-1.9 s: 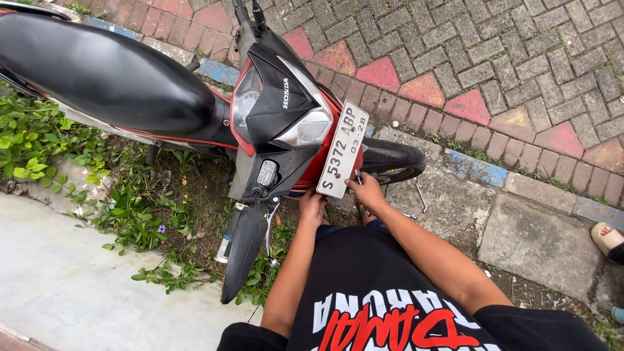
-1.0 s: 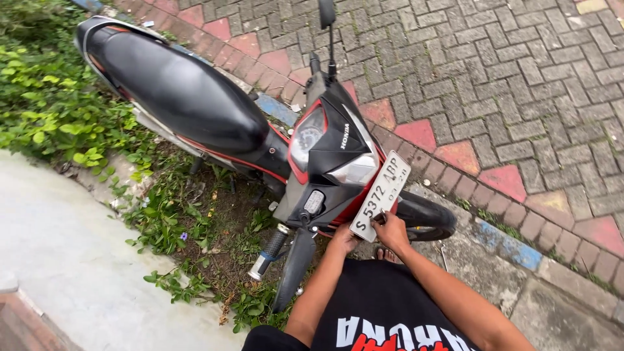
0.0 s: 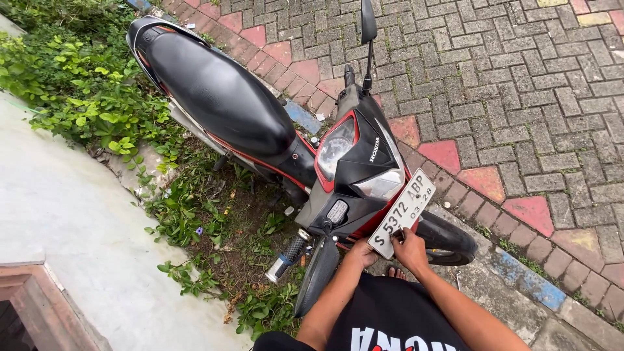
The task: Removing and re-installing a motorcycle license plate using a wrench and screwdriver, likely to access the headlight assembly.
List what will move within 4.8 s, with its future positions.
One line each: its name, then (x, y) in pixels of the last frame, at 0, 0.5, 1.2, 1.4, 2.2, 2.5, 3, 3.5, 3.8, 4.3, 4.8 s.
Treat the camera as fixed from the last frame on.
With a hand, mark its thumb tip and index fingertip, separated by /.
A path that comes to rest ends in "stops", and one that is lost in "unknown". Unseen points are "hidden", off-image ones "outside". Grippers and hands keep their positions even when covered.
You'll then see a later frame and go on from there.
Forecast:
left hand: (384, 235)/(389, 233) (386, 236)/(391, 237) (378, 234)/(384, 239) stops

